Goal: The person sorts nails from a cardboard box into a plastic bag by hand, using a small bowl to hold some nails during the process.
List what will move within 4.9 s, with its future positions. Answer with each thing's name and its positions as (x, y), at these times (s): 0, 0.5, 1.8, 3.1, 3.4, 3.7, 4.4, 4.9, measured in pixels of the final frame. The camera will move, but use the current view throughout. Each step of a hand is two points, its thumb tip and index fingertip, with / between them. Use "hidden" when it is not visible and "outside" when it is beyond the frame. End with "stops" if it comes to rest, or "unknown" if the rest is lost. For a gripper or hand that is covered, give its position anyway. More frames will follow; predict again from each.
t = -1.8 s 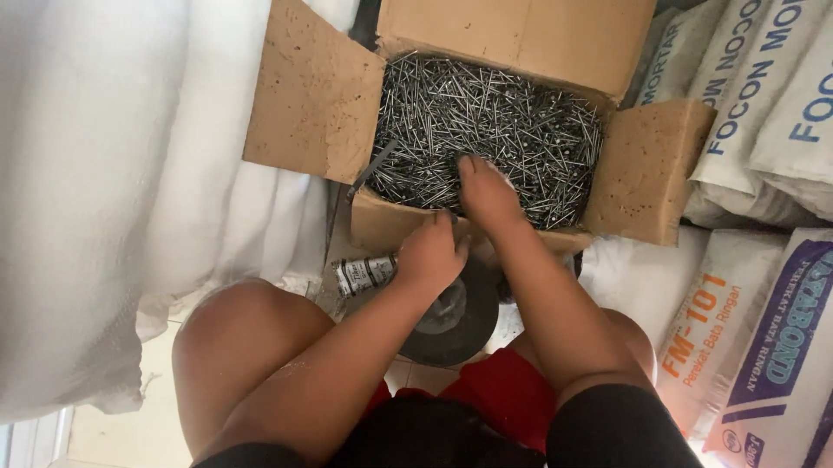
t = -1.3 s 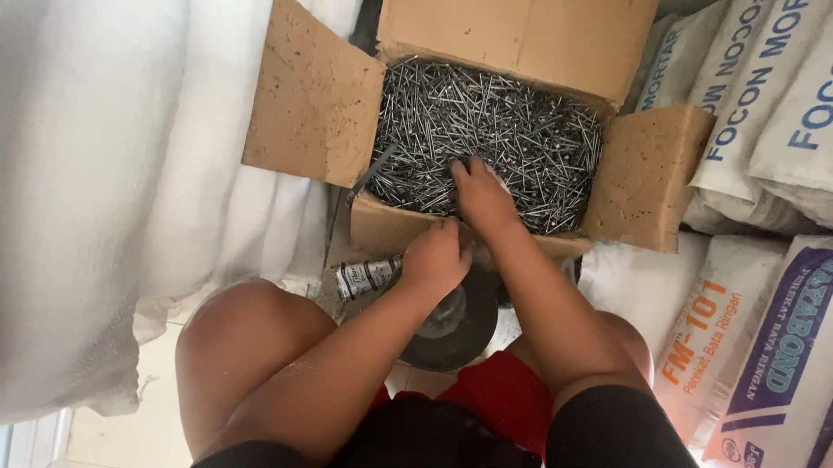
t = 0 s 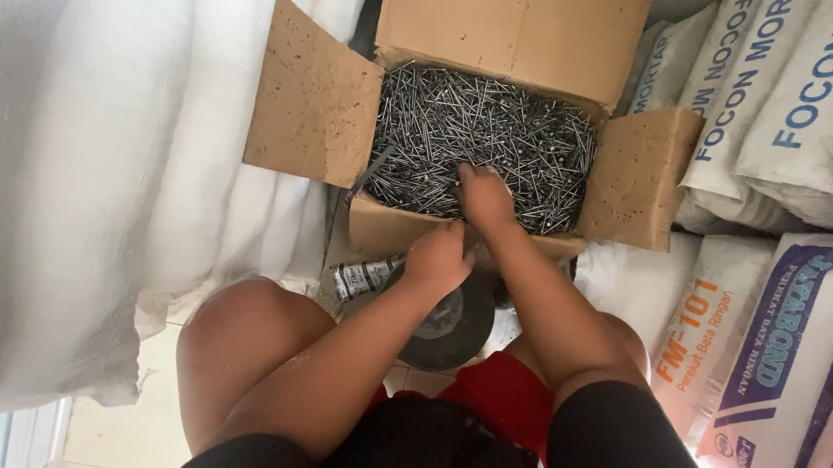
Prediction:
handful of steel nails: hidden hidden (523, 194) (483, 371) (485, 368) (484, 355) (468, 321) (464, 316)
left hand: (469, 254)/(459, 238) (467, 246)/(457, 234) (438, 224)/(430, 225) (494, 346)/(494, 370) (491, 350)/(490, 372) (481, 346)/(492, 348) (470, 297)/(483, 302) (463, 285)/(474, 288)
right hand: (457, 191)/(465, 179) (470, 182)/(469, 181) (523, 196)/(531, 178) (495, 379)/(490, 343) (497, 383)/(500, 336) (497, 354)/(504, 322) (482, 303)/(483, 289) (458, 371)/(473, 288)

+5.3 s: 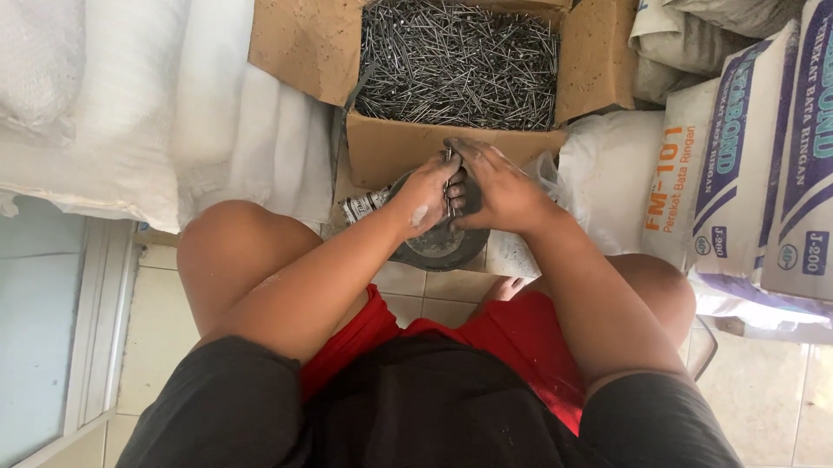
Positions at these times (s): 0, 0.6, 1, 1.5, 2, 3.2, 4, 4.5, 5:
left hand: (459, 156)/(457, 163) (454, 154)/(452, 171) (463, 162)/(460, 166) (452, 136)/(468, 143) (447, 163)/(459, 167) (470, 179)/(457, 187) (463, 179)/(443, 185) (468, 177)/(460, 178) (456, 189)/(446, 187)
right hand: (453, 231)/(456, 147) (449, 230)/(449, 149) (445, 228)/(452, 150) (436, 192)/(438, 184) (465, 165)/(475, 166) (452, 218)/(447, 159) (455, 212)/(450, 155) (458, 174)/(470, 154) (450, 173)/(455, 169)

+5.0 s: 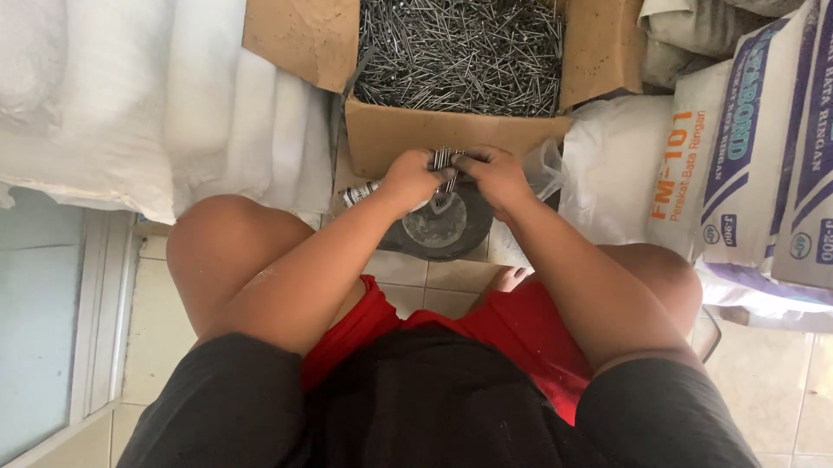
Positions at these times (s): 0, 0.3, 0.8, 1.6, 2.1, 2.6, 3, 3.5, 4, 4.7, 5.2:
clear plastic bag: (442, 203) (442, 203) (442, 203) (442, 203) (442, 203) (442, 203) (442, 203) (442, 203) (438, 194) (441, 184) (433, 180)
handful of steel nails: (445, 162) (429, 146) (450, 151) (447, 151) (441, 145) (434, 138) (437, 150) (416, 141) (437, 176) (437, 184) (430, 180)
left hand: (457, 175)/(446, 174) (439, 156)/(427, 154) (459, 168)/(447, 160) (450, 160)/(440, 173) (450, 146)/(431, 143) (440, 143)/(432, 143) (440, 154)/(435, 153) (425, 152)/(413, 155) (432, 180)/(422, 188) (433, 184)/(420, 193) (425, 181)/(415, 190)
right hand: (450, 159)/(455, 154) (462, 152)/(463, 147) (466, 143)/(470, 137) (462, 157)/(459, 148) (458, 165)/(459, 153) (463, 152)/(460, 144) (460, 165)/(462, 158) (466, 187)/(464, 175) (449, 178)/(455, 173) (440, 203)/(450, 187) (454, 204)/(452, 208)

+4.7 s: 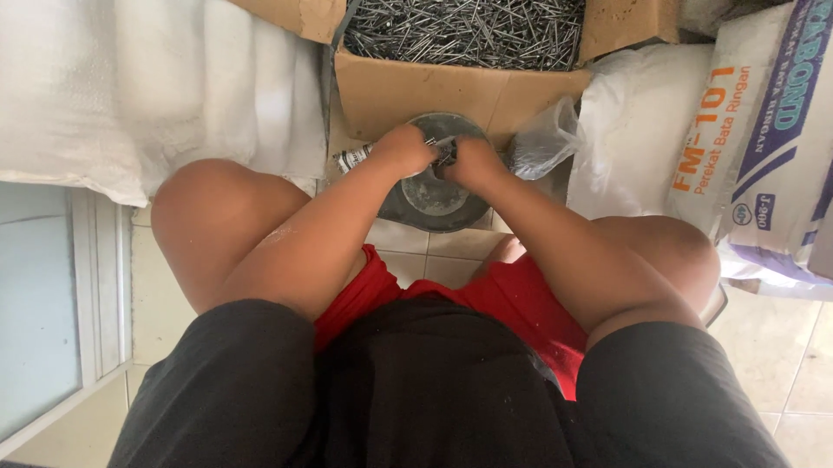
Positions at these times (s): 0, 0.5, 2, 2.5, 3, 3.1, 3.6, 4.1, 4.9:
clear plastic bag: (442, 156) (439, 155) (441, 171) (440, 180) (441, 174) (441, 172) (447, 166) stops
handful of steel nails: (440, 147) (432, 143) (439, 160) (442, 167) (442, 160) (441, 160) (434, 154) (426, 140) (444, 123)
left hand: (435, 147)/(421, 156) (427, 145)/(416, 154) (443, 164)/(425, 166) (438, 176)/(422, 177) (442, 177)/(423, 179) (440, 174)/(424, 175) (438, 163)/(422, 162) (431, 156)/(417, 154) (458, 132)/(447, 135)
right hand: (443, 168)/(454, 150) (458, 169)/(456, 174) (457, 176)/(463, 170) (456, 177)/(460, 171) (458, 173)/(462, 165) (456, 173)/(459, 163) (463, 160)/(465, 148) (472, 163)/(478, 146) (455, 121)/(458, 115)

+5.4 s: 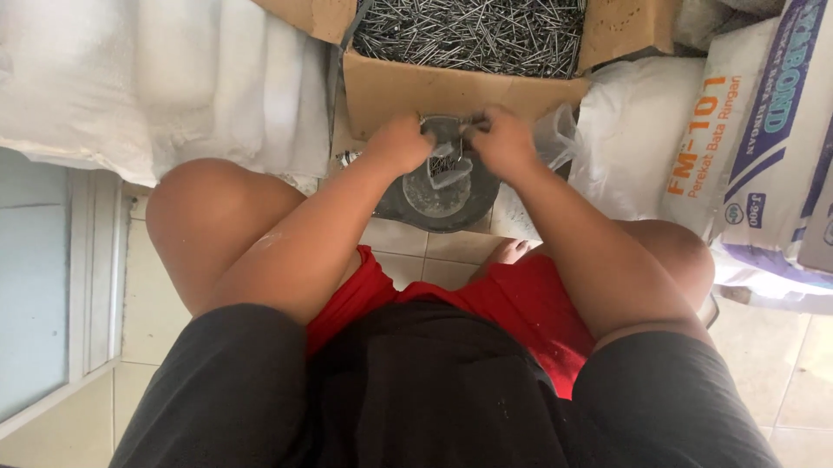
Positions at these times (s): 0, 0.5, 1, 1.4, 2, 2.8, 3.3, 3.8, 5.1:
clear plastic bag: (448, 168) (442, 165) (444, 157) (446, 153) (446, 159) (446, 159) (445, 153) (444, 151) (447, 160)
handful of steel nails: (427, 127) (444, 151) (446, 143) (444, 140) (440, 110) (473, 108) (453, 137) (448, 141) (454, 114)
left hand: (429, 134)/(420, 140) (428, 145)/(423, 151) (430, 140)/(425, 143) (436, 149)/(426, 146) (441, 120)/(436, 118) (442, 117)/(442, 116) (447, 154)/(425, 162) (435, 140)/(424, 152) (458, 129)/(451, 109)
right hand: (467, 127)/(473, 121) (447, 160)/(452, 154) (447, 158)/(459, 147) (447, 162)/(460, 145) (474, 123)/(479, 109) (480, 98)/(484, 94) (459, 128)/(466, 132) (448, 152)/(451, 141) (465, 105)/(468, 102)

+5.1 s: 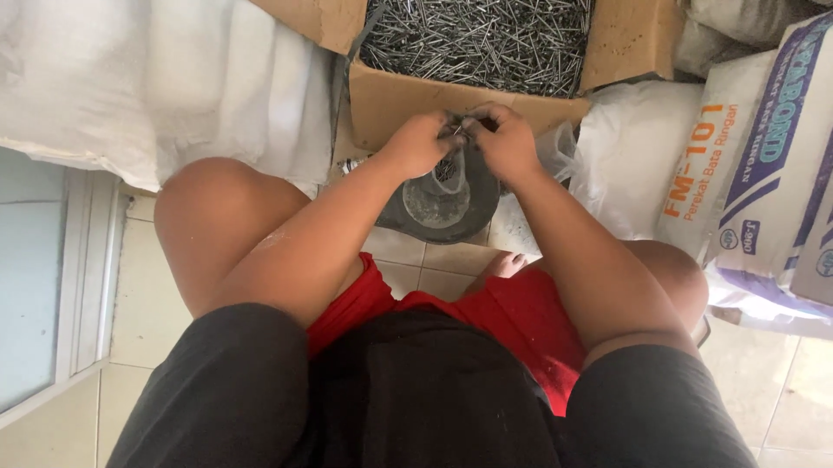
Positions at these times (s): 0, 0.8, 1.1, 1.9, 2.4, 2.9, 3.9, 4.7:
clear plastic bag: (449, 170) (447, 166) (446, 170) (452, 157) (544, 155) (528, 140) (529, 123) (511, 139)
handful of steel nails: (457, 126) (451, 157) (450, 159) (468, 162) (483, 165) (473, 152) (463, 135) (460, 135)
left hand: (461, 141)/(455, 121) (437, 152)/(428, 159) (438, 152)/(428, 155) (450, 127)/(442, 123) (478, 135)/(508, 143) (472, 133)/(490, 137) (458, 138)/(454, 120) (473, 125)/(463, 107)
right hand: (469, 117)/(472, 115) (451, 160)/(453, 156) (456, 156)/(459, 151) (474, 137)/(472, 136) (587, 125)/(573, 118) (574, 109)/(573, 102) (614, 87)/(629, 86) (591, 168)/(560, 160)

